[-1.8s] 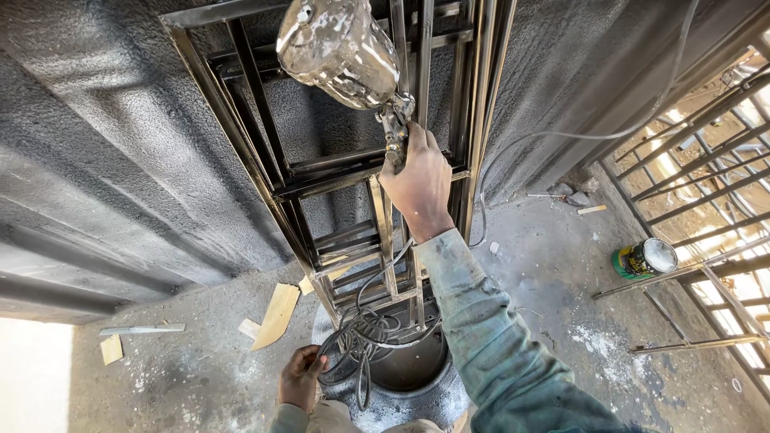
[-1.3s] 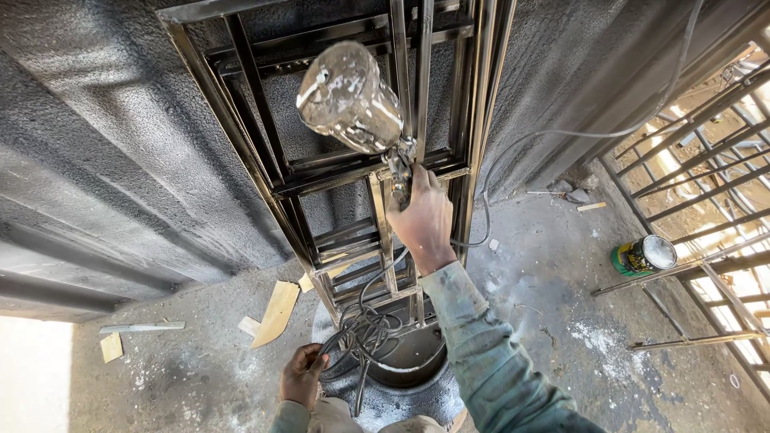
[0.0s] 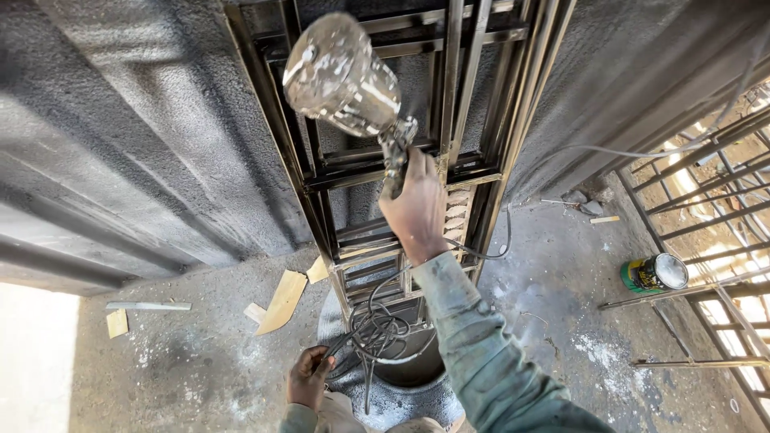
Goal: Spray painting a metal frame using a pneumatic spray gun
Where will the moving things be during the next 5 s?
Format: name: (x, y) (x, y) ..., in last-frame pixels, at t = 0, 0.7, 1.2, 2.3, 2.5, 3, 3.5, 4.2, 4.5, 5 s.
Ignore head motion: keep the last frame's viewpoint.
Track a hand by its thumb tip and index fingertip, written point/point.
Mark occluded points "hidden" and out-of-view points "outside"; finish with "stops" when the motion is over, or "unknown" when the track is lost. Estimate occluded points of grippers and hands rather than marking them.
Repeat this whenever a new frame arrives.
metal spray gun with paint cup: (371, 108) (381, 118) (385, 111) (375, 116) (382, 126) (428, 95) (380, 92) (455, 98) (401, 114) (455, 145)
coiled black air hose: (377, 330) (375, 331) (375, 335) (351, 323) (347, 323) (340, 318) (339, 321) (341, 317) (342, 318) (348, 315)
left hand: (331, 358)/(327, 349) (334, 358)/(330, 349) (334, 359)/(330, 352) (307, 340)/(308, 331) (303, 338)/(304, 330) (298, 331)/(298, 322) (303, 326)/(306, 318) (308, 317)/(313, 307) stops
right hand: (400, 181)/(406, 152) (406, 184)/(411, 163) (405, 183)/(410, 159) (381, 187)/(392, 164) (378, 197)/(396, 170) (396, 168)/(403, 158) (369, 156)/(370, 146) (429, 161)/(431, 155) (380, 180)/(383, 167) (422, 202)/(422, 201)

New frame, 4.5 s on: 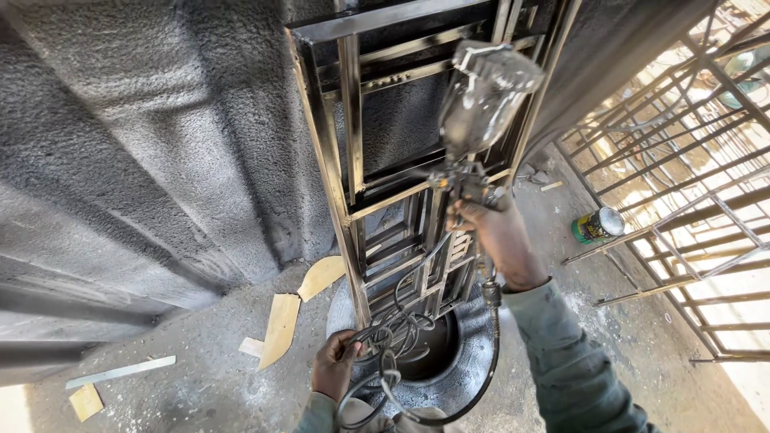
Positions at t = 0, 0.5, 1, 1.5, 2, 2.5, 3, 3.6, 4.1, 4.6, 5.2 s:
metal spray gun with paint cup: (469, 138) (515, 160) (526, 110) (488, 139) (480, 168) (477, 138) (496, 94) (477, 172) (518, 102) (532, 35) (522, 147)
coiled black air hose: (395, 337) (396, 332) (409, 327) (408, 327) (406, 325) (411, 325) (410, 326) (409, 326) (414, 326) (413, 319) (414, 319)
left hand: (357, 344)/(359, 334) (355, 342)/(355, 333) (377, 344)/(378, 334) (379, 355)/(378, 344) (378, 355)/(377, 345) (381, 357)/(381, 345) (384, 354)/(381, 343) (381, 355)/(381, 345) (388, 351)/(385, 342) (393, 346)/(385, 337) (388, 348)/(385, 343)
right hand: (458, 205)/(452, 190) (491, 217)/(487, 215) (514, 180)/(526, 152) (487, 196)/(510, 165) (482, 220)/(499, 196) (496, 195)/(495, 171) (503, 159)/(521, 124) (490, 230)/(498, 201) (534, 175)/(538, 144) (540, 126)/(562, 80) (532, 214)/(532, 197)

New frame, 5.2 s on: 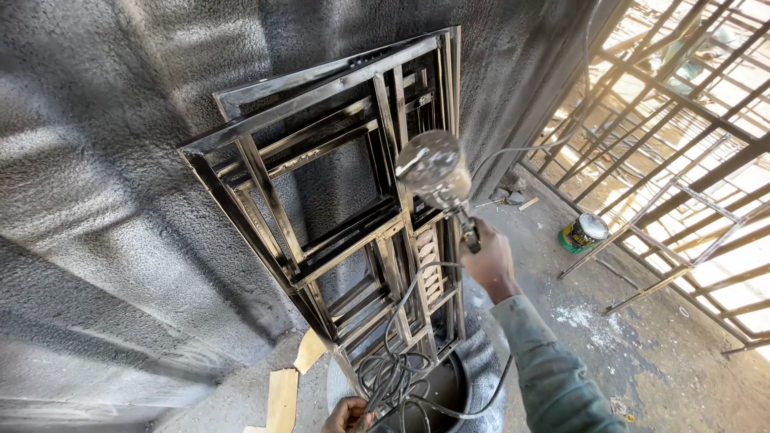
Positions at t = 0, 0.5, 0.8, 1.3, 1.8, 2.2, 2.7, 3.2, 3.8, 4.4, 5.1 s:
metal spray gun with paint cup: (444, 186) (524, 72) (512, 74) (481, 79) (473, 187) (506, 196) (484, 189) (456, 174) (446, 168) (446, 172) (471, 188)
coiled black air hose: (393, 373) (395, 376) (395, 378) (398, 379) (396, 376) (392, 383) stops
left hand: (370, 410)/(367, 405) (374, 409)/(369, 402) (373, 408)/(367, 402) (366, 411)/(360, 405) (359, 414)/(357, 405) (360, 421)/(358, 411) outside/(377, 425) (371, 429)/(374, 419) (368, 428)/(370, 417) (369, 427)/(370, 415) (362, 426)/(363, 414)
right hand: (469, 246)/(466, 229) (497, 142)/(507, 123) (487, 137)/(486, 139) (467, 140)/(473, 148) (470, 241)/(462, 235) (488, 248)/(484, 255) (480, 245)/(475, 244) (454, 219)/(459, 219) (447, 215)/(444, 216) (447, 221)/(448, 218) (464, 242)/(460, 236)

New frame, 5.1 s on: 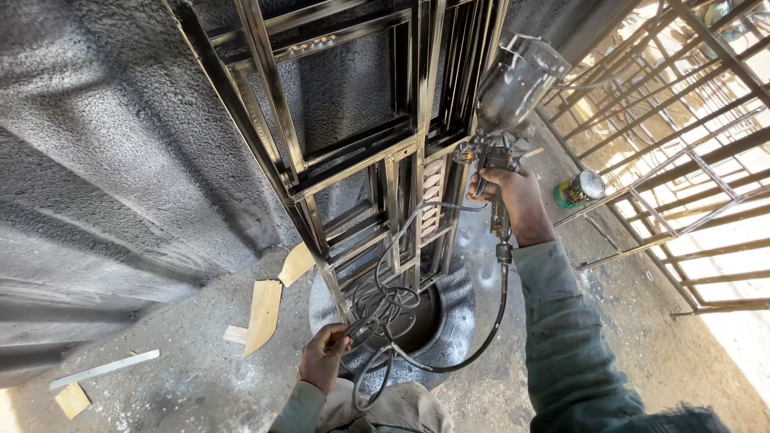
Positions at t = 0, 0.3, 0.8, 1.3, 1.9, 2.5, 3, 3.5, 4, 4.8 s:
metal spray gun with paint cup: (503, 114) (510, 130) (494, 185) (514, 184) (516, 183) (529, 168) (527, 160) (522, 173) (514, 190) (502, 190)
coiled black air hose: (383, 308) (381, 308) (386, 311) (400, 312) (455, 303) (455, 292) stops
left hand: (345, 340)/(347, 329) (346, 340)/(345, 332) (348, 345)/(346, 333) (377, 341)/(377, 329) (425, 331)/(419, 321) (426, 300)/(424, 290) (421, 300)/(418, 290) (421, 301)/(419, 292) (422, 306)/(418, 298) (422, 310)/(418, 300)
right hand: (481, 174)/(478, 168) (485, 189)/(484, 185) (473, 233)/(469, 236) (486, 233)/(484, 231) (502, 234)/(498, 234) (505, 219)/(503, 222) (507, 215)/(504, 217) (496, 224)/(496, 226) (495, 241)/(495, 243) (488, 240)/(485, 240)

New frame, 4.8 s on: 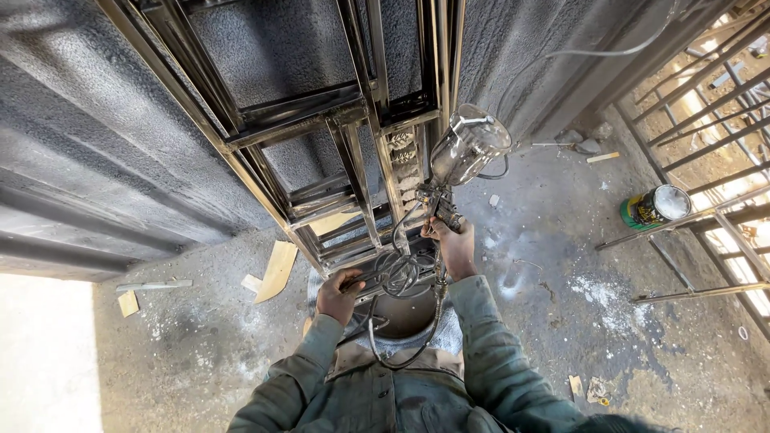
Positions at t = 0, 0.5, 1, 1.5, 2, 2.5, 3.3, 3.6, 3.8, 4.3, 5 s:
metal spray gun with paint cup: (454, 165) (447, 179) (465, 162) (456, 180) (456, 184) (464, 185) (463, 195) (460, 197) (457, 201) (463, 191) (453, 190)
coiled black air hose: (398, 271) (401, 278) (410, 280) (408, 276) (405, 274) (403, 278) (407, 281) (405, 285) (403, 282) stops
left hand: (361, 279)/(361, 270) (368, 287)/(369, 279) (382, 294)/(384, 285) (379, 295)/(383, 287) (379, 300)/(384, 292) (377, 303)/(382, 295) (379, 308)/(384, 302) (380, 313)/(382, 305) stops
right hand: (430, 217)/(427, 216) (434, 229)/(431, 228) (443, 214)/(439, 214) (434, 232)/(433, 235) (433, 236)/(431, 236) (437, 234)/(435, 235) (438, 242)/(438, 240) (436, 245)/(435, 242) (434, 248)/(433, 247) (436, 239)/(433, 239) (434, 238)/(433, 233)

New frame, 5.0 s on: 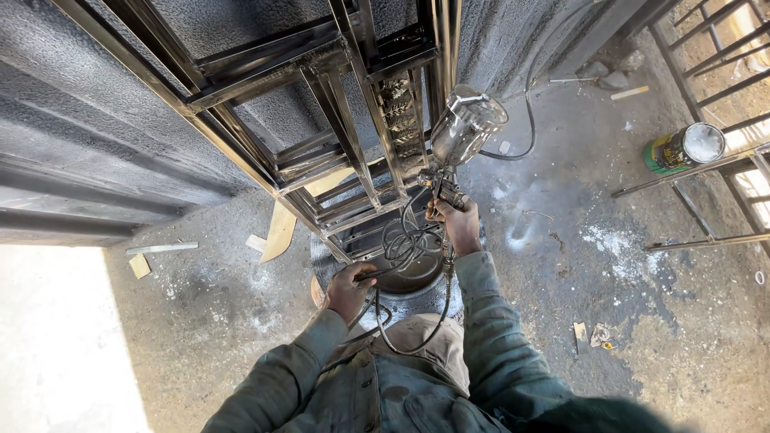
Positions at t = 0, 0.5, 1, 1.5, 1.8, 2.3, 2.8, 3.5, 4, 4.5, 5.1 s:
metal spray gun with paint cup: (455, 146) (462, 154) (450, 162) (464, 163) (460, 165) (470, 153) (469, 150) (480, 144) (399, 133) (402, 151) (411, 175)
coiled black air hose: (404, 243) (396, 247) (399, 246) (403, 255) (402, 255) (401, 250) (408, 247) (426, 265) (410, 244) (411, 257) (413, 255)
left hand: (373, 280)/(376, 271) (374, 283)/(376, 272) (371, 284)/(376, 275) (370, 288)/(378, 281) (368, 288)/(378, 282) (371, 286)/(379, 280) (385, 285)/(394, 281) (402, 290)/(408, 287) stops
right hand: (434, 200)/(433, 194) (437, 209)/(435, 208) (431, 216)/(429, 216) (442, 214)/(438, 214) (437, 215)/(435, 215) (447, 206)/(444, 208) (448, 204)/(447, 206) (452, 201)/(450, 200) (422, 192)/(432, 162) (428, 210)/(437, 173) (433, 226)/(440, 206)

